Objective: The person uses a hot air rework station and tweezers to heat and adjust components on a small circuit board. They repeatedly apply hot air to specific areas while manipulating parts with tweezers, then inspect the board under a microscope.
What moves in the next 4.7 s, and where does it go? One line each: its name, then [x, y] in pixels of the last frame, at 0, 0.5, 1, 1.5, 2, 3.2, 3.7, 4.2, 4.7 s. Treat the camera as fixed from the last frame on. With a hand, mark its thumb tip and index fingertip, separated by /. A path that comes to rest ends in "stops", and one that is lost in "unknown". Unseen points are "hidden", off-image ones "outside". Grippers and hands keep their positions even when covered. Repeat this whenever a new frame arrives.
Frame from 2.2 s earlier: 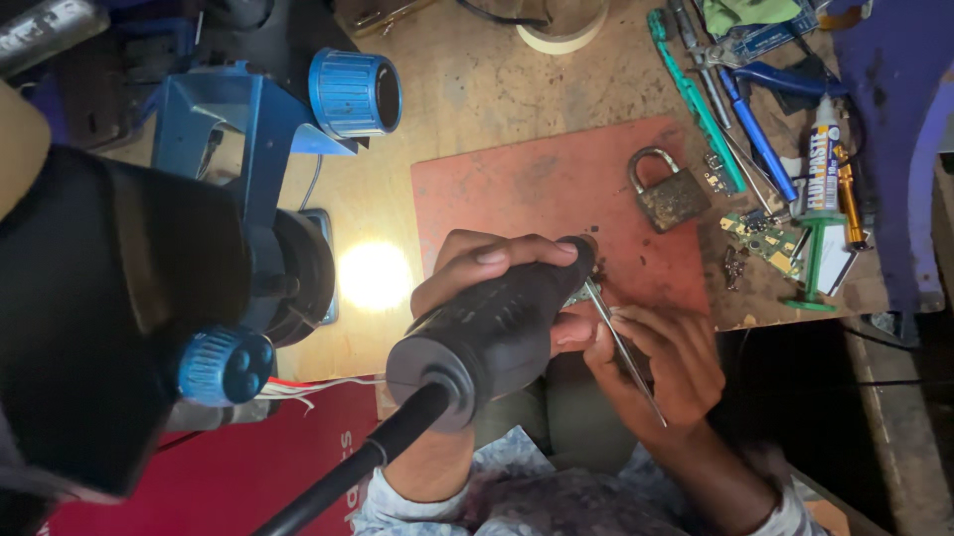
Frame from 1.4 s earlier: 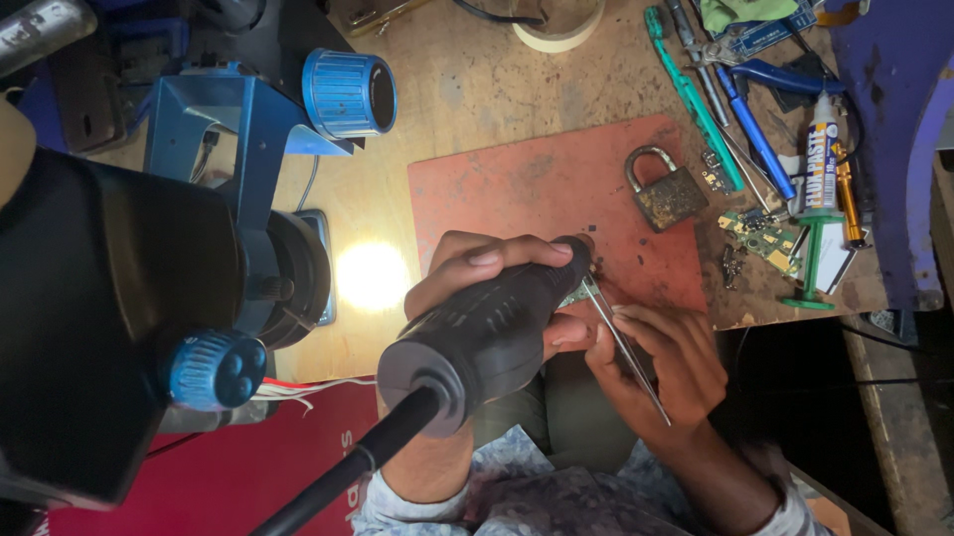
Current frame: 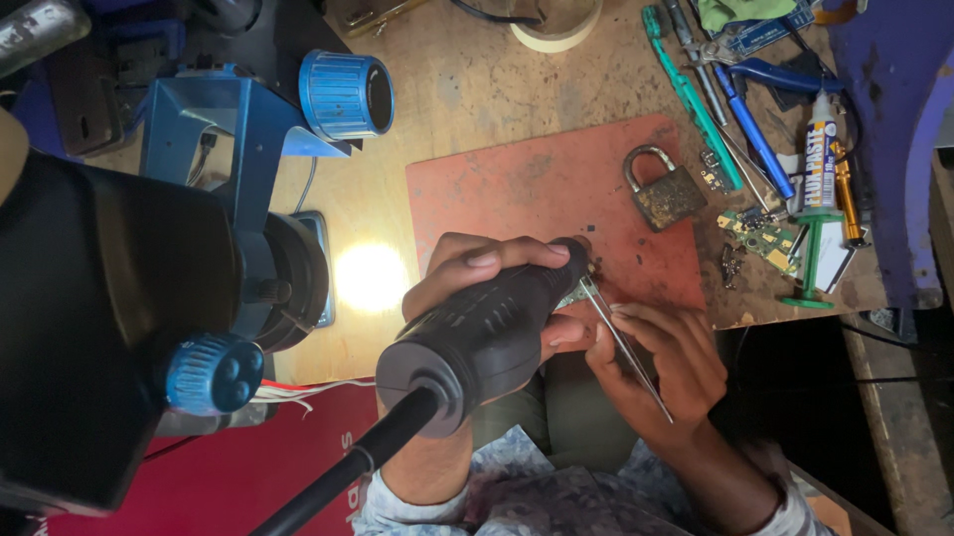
black hot air gun: [479, 332] [475, 334] [474, 334] [476, 334] [477, 333] [414, 397] [382, 440] [368, 465] [362, 477]
metal tweezers: [628, 350] [627, 350] [628, 349] [631, 346] [632, 347] [703, 330] [744, 302] [771, 333] [725, 344]
left hand: [588, 330]/[492, 260] [586, 326]/[488, 260] [587, 327]/[487, 259] [587, 327]/[487, 259] [588, 326]/[489, 258] [530, 364]/[408, 321] [494, 401]/[370, 369] [476, 428]/[357, 397] [472, 443]/[348, 406]
right hand: [598, 324]/[623, 316] [598, 323]/[624, 317] [600, 322]/[623, 315] [603, 320]/[625, 311] [603, 321]/[625, 310] [680, 287]/[701, 285] [746, 286]/[762, 268] [755, 320]/[768, 317] [685, 320]/[699, 315]

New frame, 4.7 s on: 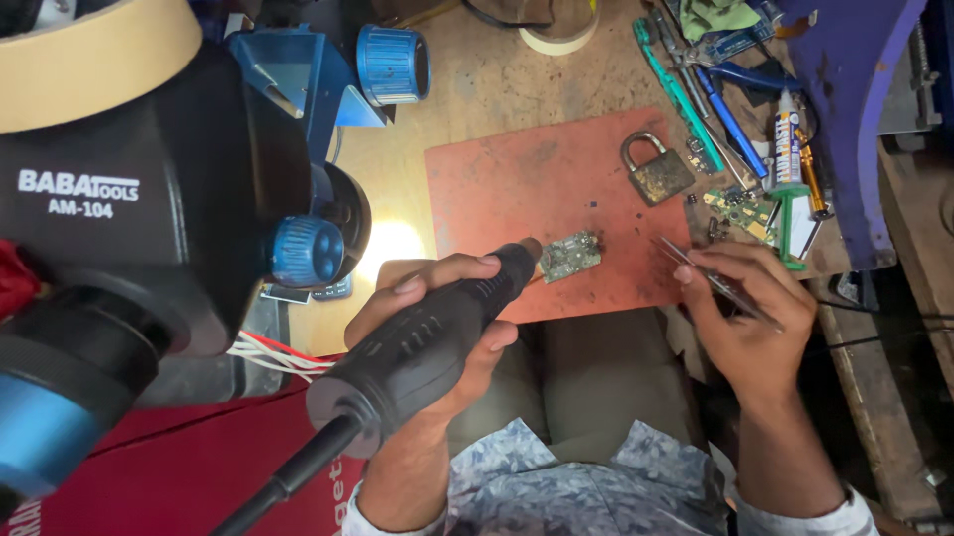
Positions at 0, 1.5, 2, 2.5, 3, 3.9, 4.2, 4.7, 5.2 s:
black hot air gun: [425, 350] [429, 358] [433, 352] [434, 354] [478, 270] [487, 213] [475, 208] stops
metal tweezers: [720, 284] [627, 266] [596, 313] [596, 312] [630, 314] [625, 307] stops
left hand: [519, 328]/[417, 282] [524, 333]/[427, 287] [528, 327]/[429, 285] [528, 327]/[431, 285] [548, 293]/[487, 213] [558, 255]/[501, 165] [555, 243]/[490, 163] stops
right hand: [684, 268]/[697, 260] [611, 249]/[626, 240] [581, 291]/[593, 287] [579, 292]/[592, 285] [599, 294]/[618, 285] [596, 289]/[611, 279] stops

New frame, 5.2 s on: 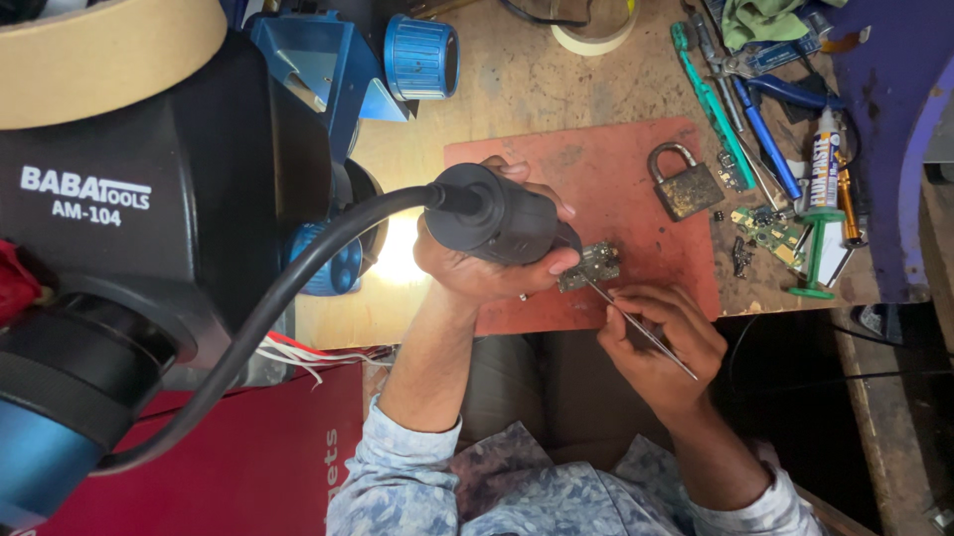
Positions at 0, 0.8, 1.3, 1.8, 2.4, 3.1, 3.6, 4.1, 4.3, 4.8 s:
metal tweezers: [641, 328] [642, 327] [638, 324] [639, 324] [643, 330] [668, 324] [655, 327] stops
right hand: [610, 305]/[627, 297] [612, 304]/[629, 295] [612, 301]/[626, 291] [611, 301]/[625, 291] [610, 304]/[626, 296] [638, 302]/[660, 287] [628, 309]/[639, 301] [620, 310]/[633, 302] stops

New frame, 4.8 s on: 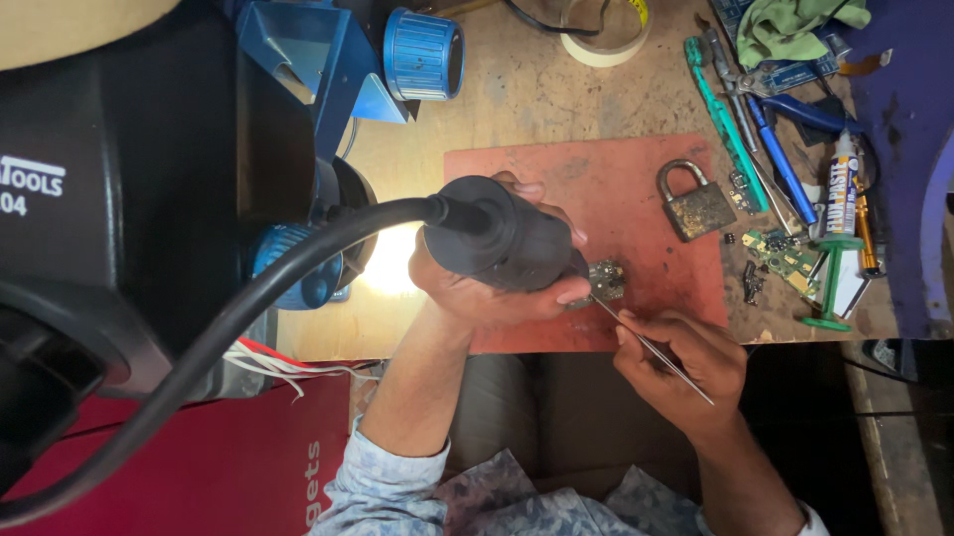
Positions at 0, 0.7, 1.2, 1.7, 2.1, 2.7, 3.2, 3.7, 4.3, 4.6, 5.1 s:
metal tweezers: [653, 350] [653, 351] [653, 353] [664, 346] [726, 359] [714, 363] [715, 365] [720, 365] [723, 368] stops
left hand: [579, 290]/[511, 188] [583, 296]/[514, 194] [585, 303]/[529, 199] [581, 295]/[520, 196] [584, 298]/[527, 204] [585, 301]/[531, 200] [586, 308]/[544, 203] [580, 305]/[528, 207] [587, 310]/[542, 207] [576, 310]/[528, 207] [585, 313]/[538, 207]
right hand: [620, 327]/[633, 316] [620, 329]/[632, 316] [619, 327]/[632, 316] [636, 329]/[651, 317] [689, 324]/[708, 317] [677, 331]/[690, 326] [680, 334]/[692, 329] [683, 330]/[696, 327] stops

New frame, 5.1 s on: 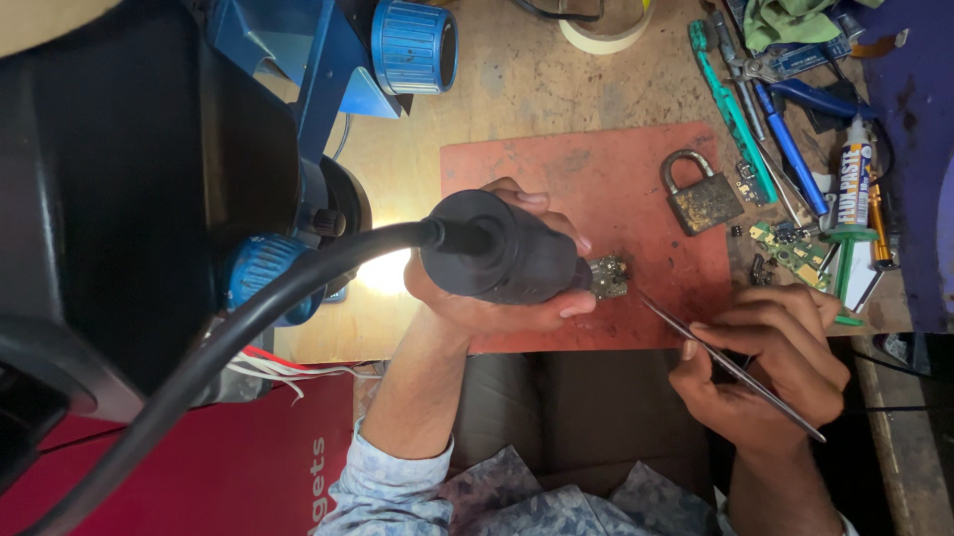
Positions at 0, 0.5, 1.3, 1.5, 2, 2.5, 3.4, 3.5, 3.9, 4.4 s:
metal tweezers: [733, 368] [734, 369] [732, 372] [706, 368] [657, 344] [661, 346] [669, 348] [669, 348] [670, 348] [703, 349]
left hand: [586, 309]/[535, 200] [581, 309]/[532, 196] [589, 312]/[539, 197] [582, 309]/[529, 196] [577, 293]/[507, 198] [581, 298]/[512, 193] stops
right hand: [690, 330]/[705, 327] [693, 329]/[708, 330] [690, 333]/[702, 329] [664, 332]/[676, 325] [626, 324]/[635, 306] [626, 323]/[635, 306] [633, 322]/[644, 307] [632, 322]/[644, 307] [632, 322]/[645, 307] [667, 313]/[683, 307]

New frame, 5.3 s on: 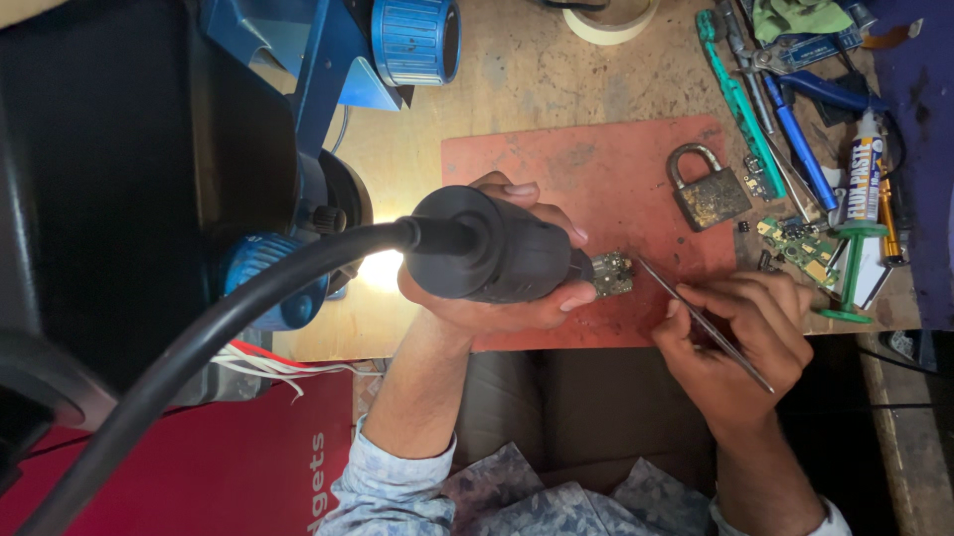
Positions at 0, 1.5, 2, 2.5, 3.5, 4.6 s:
black hot air gun: [490, 249] [492, 252] [498, 257] [496, 258] [500, 260] [503, 263]
metal tweezers: [705, 325] [702, 351] [667, 361] [674, 364] [678, 362] [669, 364]
left hand: [589, 298]/[528, 190] [589, 298]/[530, 202] [597, 299]/[533, 195] [590, 301]/[526, 199] [596, 304]/[535, 200] [595, 313]/[545, 202]
right hand: [675, 298]/[690, 287] [660, 318]/[680, 305] [635, 325]/[655, 318] [643, 328]/[659, 318] [646, 327]/[658, 318] [641, 334]/[652, 323]

